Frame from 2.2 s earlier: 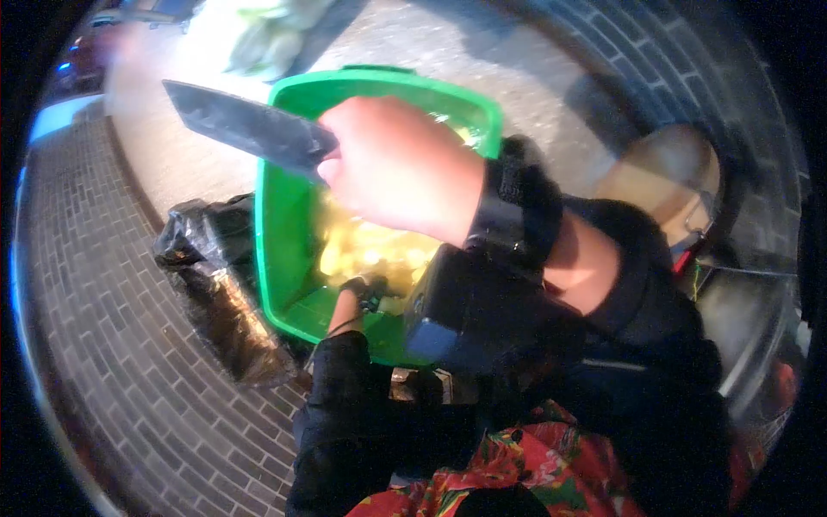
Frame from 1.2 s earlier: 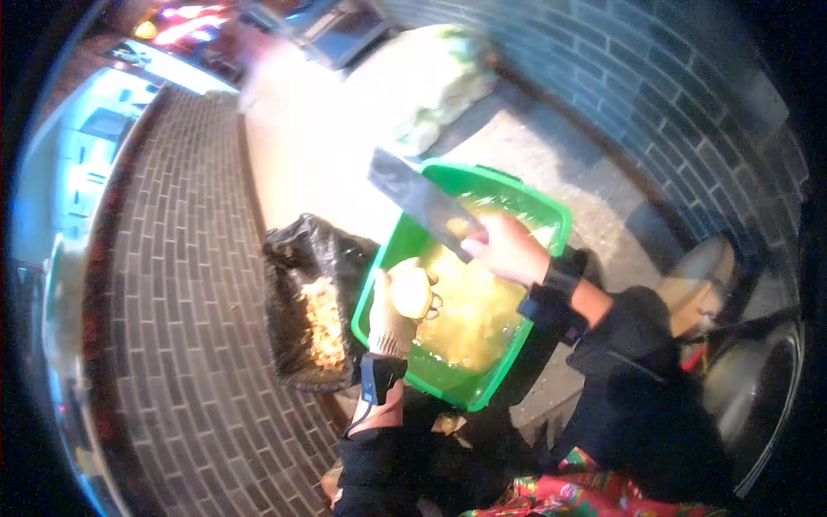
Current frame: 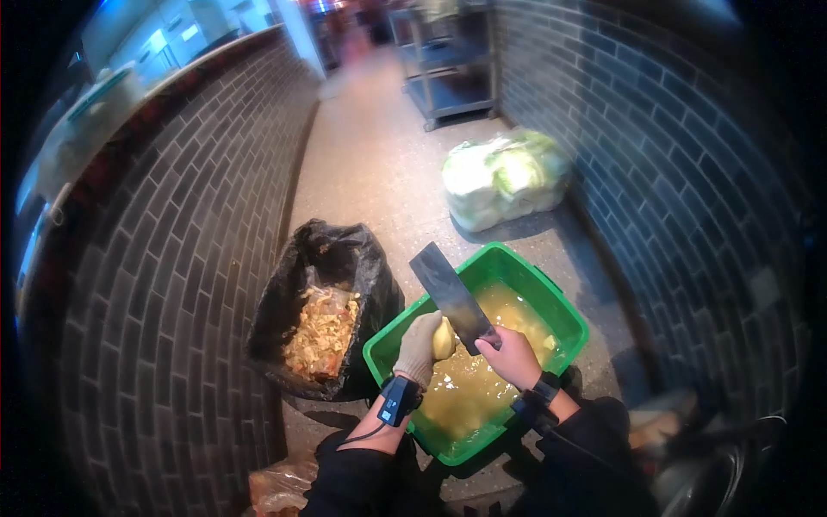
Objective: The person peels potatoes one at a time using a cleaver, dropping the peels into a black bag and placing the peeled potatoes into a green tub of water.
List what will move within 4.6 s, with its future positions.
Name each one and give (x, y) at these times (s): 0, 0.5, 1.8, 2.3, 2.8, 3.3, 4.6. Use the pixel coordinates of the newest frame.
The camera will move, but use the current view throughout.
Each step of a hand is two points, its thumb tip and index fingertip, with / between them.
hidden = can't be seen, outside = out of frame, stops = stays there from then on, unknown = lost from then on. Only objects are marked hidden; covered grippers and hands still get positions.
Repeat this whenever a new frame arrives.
steel cleaver: (452, 297) (448, 311) (456, 294) (463, 283) (446, 280) (445, 294) (460, 302)
round peeled potato: (442, 339) (444, 338) (456, 328) (454, 317) (450, 319) (453, 327) (471, 338)
left hand: (434, 315)/(444, 318) (439, 312)/(450, 322) (458, 309)/(467, 315) (463, 313)/(456, 308) (470, 329)/(454, 307) (460, 336)/(453, 310) (482, 356)/(468, 329)
right hand: (479, 343)/(484, 337) (470, 351)/(473, 344) (479, 339)/(485, 341) (487, 326)/(489, 321) (486, 326)/(486, 318) (475, 336)/(477, 333) (489, 337)/(494, 340)

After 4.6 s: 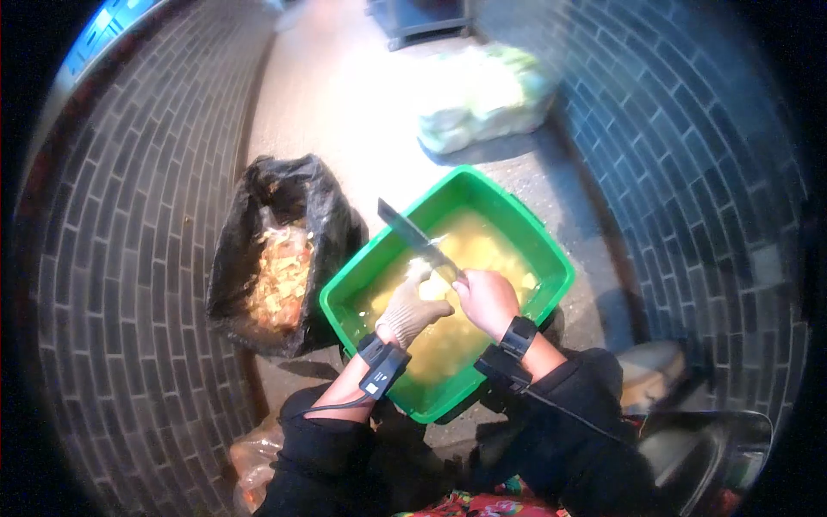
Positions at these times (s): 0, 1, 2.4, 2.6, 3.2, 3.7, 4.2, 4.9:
steel cleaver: (420, 242) (410, 231) (392, 259) (385, 261) (418, 220) (485, 186) (409, 229) (393, 236)
round peeled potato: (435, 284) (388, 262) (401, 273) (400, 272) (431, 282) (448, 271) (411, 263) (420, 261)
left hand: (449, 308)/(433, 273) (409, 274)/(397, 250) (427, 283)/(410, 258) (426, 285)/(411, 261) (451, 281)/(424, 252) (460, 284)/(445, 252) (431, 277)/(413, 242) (445, 273)/(422, 242)
right hand: (457, 284)/(464, 287) (452, 278)/(456, 278) (441, 289)/(443, 287) (440, 293)/(440, 288) (458, 272)/(462, 267) (511, 246)/(518, 237) (463, 272)/(464, 266) (445, 275)/(443, 267)

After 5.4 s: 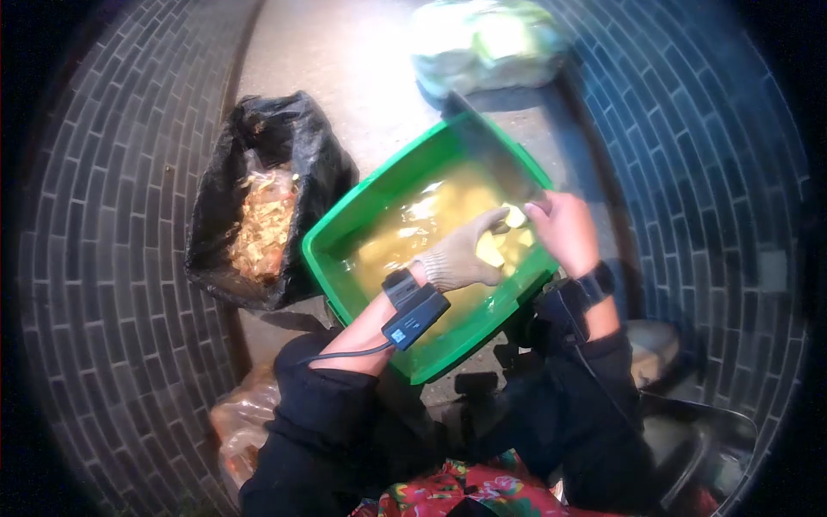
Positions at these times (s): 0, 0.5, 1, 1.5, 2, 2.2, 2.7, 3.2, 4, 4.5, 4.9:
steel cleaver: (494, 149) (512, 135) (420, 168) (404, 162) (452, 155) (455, 163) (466, 153) (419, 168) (389, 192) (394, 179) (407, 175)
round peeled potato: (491, 248) (443, 198) (412, 206) (417, 222) (437, 241) hidden hidden hidden hidden hidden hidden
peeled potato chunk: hidden hidden hidden hidden hidden hidden (416, 242) (417, 210) (422, 228) (418, 226) (430, 229)
left hand: (499, 275)/(502, 216) (451, 209)/(438, 183) (418, 212)/(421, 181) (404, 197)/(421, 202) (447, 242)/(453, 205) (438, 288)/(444, 280) (424, 205)/(413, 214) (426, 215)/(418, 193) (443, 247)/(443, 213) (435, 237)/(437, 203) (446, 233)/(446, 201)
right hand: (529, 207)/(534, 206) (544, 199)/(549, 198) (477, 225)/(479, 221) (454, 228)/(455, 216) (482, 214)/(480, 206) (489, 222)/(488, 218) (502, 217)/(503, 212) (475, 227)/(477, 218) (462, 241)/(459, 233) (454, 237)/(457, 229) (459, 233)/(461, 222)

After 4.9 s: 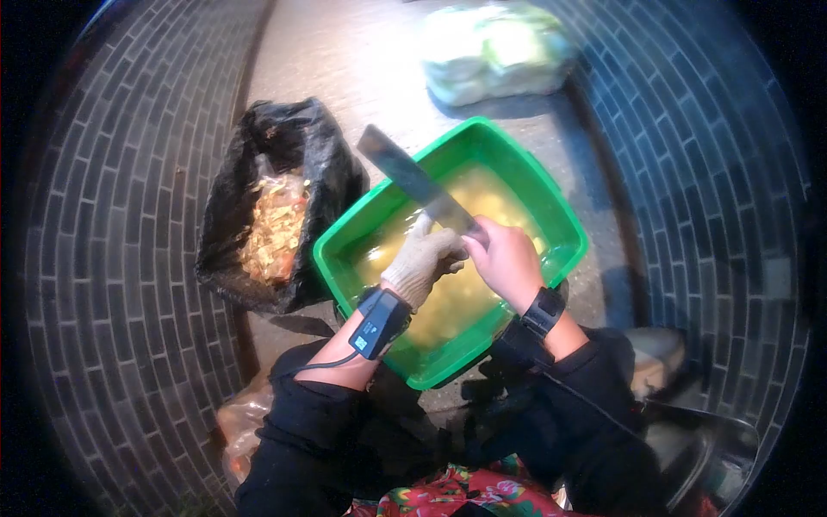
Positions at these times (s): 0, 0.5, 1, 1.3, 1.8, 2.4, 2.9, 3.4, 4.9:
steel cleaver: (419, 184) (450, 177) (482, 158) (486, 154) (445, 173) (409, 194) (474, 163) (579, 126) (579, 139)
left hand: (457, 241)/(457, 209) (464, 241)/(467, 219) (448, 284)/(433, 262) (454, 251)/(438, 225) (429, 215)/(444, 185) (377, 178)/(432, 189) (462, 209)/(462, 194) (410, 248)/(413, 251) (465, 228)/(454, 217)
right hand: (469, 241)/(472, 230) (491, 241)/(494, 235) (521, 221)/(527, 219) (526, 220)/(531, 202) (495, 234)/(496, 227) (460, 258)/(462, 241) (482, 227)/(483, 235) (570, 187)/(566, 177) (581, 192)/(576, 186)

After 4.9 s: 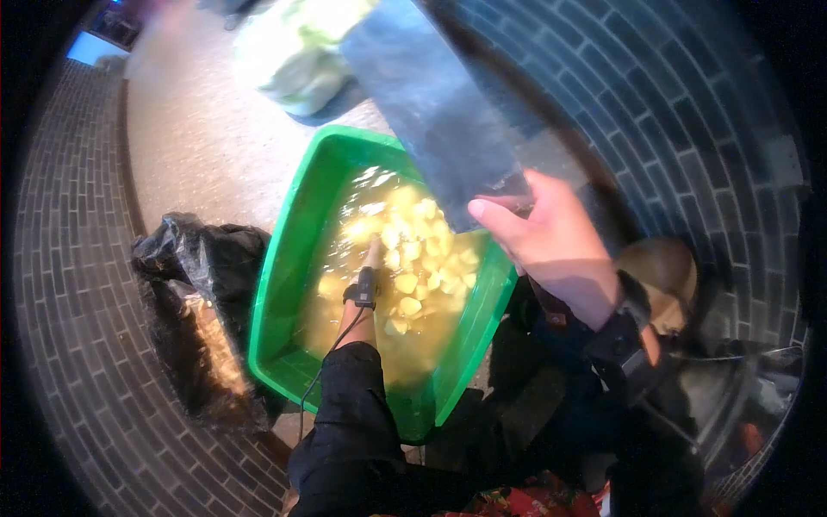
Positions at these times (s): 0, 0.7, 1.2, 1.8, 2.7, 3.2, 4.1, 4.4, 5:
steel cleaver: (433, 114) (434, 121) (407, 133) (416, 138) (384, 158) (366, 167) (356, 178) (352, 185) (424, 156)
left hand: (387, 246)/(372, 236) (389, 230)/(362, 213) (391, 225)/(375, 224) (386, 220)/(362, 206) (403, 214)/(390, 198) (415, 241)/(407, 222) (369, 237)/(356, 220) (386, 254)/(372, 233) (427, 237)/(405, 204)
right hand: (476, 209)/(465, 195) (475, 206)/(467, 193) (452, 218)/(443, 201) (459, 217)/(454, 200) (422, 229)/(424, 209) (404, 236)/(407, 219) (398, 251)/(398, 222) (399, 250)/(398, 232) (443, 234)/(447, 221)

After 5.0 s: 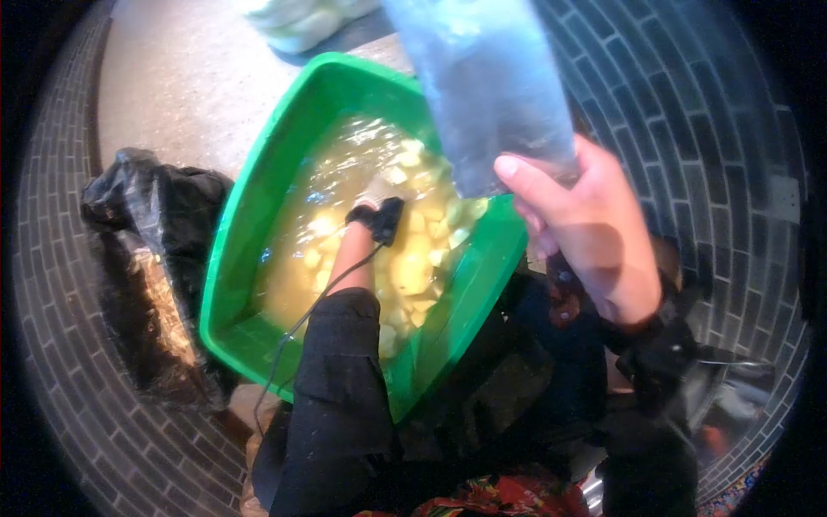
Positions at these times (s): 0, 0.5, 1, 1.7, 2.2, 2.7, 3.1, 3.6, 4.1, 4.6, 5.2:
steel cleaver: (488, 84) (507, 96) (451, 97) (521, 49) (371, 166) (268, 249) (288, 324) (260, 300) (226, 326) (243, 430) (253, 416)
large oblong peeled potato: (412, 264) (412, 264) (393, 281) (354, 316) (331, 393) (254, 438) (328, 473) outside outside (296, 488) (312, 472)
left hand: (416, 197)/(394, 159) (410, 179)/(380, 149) (441, 204)/(425, 181) (264, 236)/(331, 234) (247, 319)/(313, 287) (200, 343)/(264, 296) (262, 404)/(306, 349) (251, 489)/(270, 422) (307, 490)/(227, 391) (337, 439)/(259, 374) (334, 412)/(260, 344)
right hand: (502, 184)/(495, 171) (525, 175)/(515, 158) (480, 178)/(477, 168) (531, 204)/(496, 174) (457, 290)/(454, 249) (403, 317)/(414, 304) (406, 378)/(417, 357) (361, 381)/(374, 355) (353, 375)/(343, 350) (387, 423)/(356, 415) (393, 402)/(367, 394)

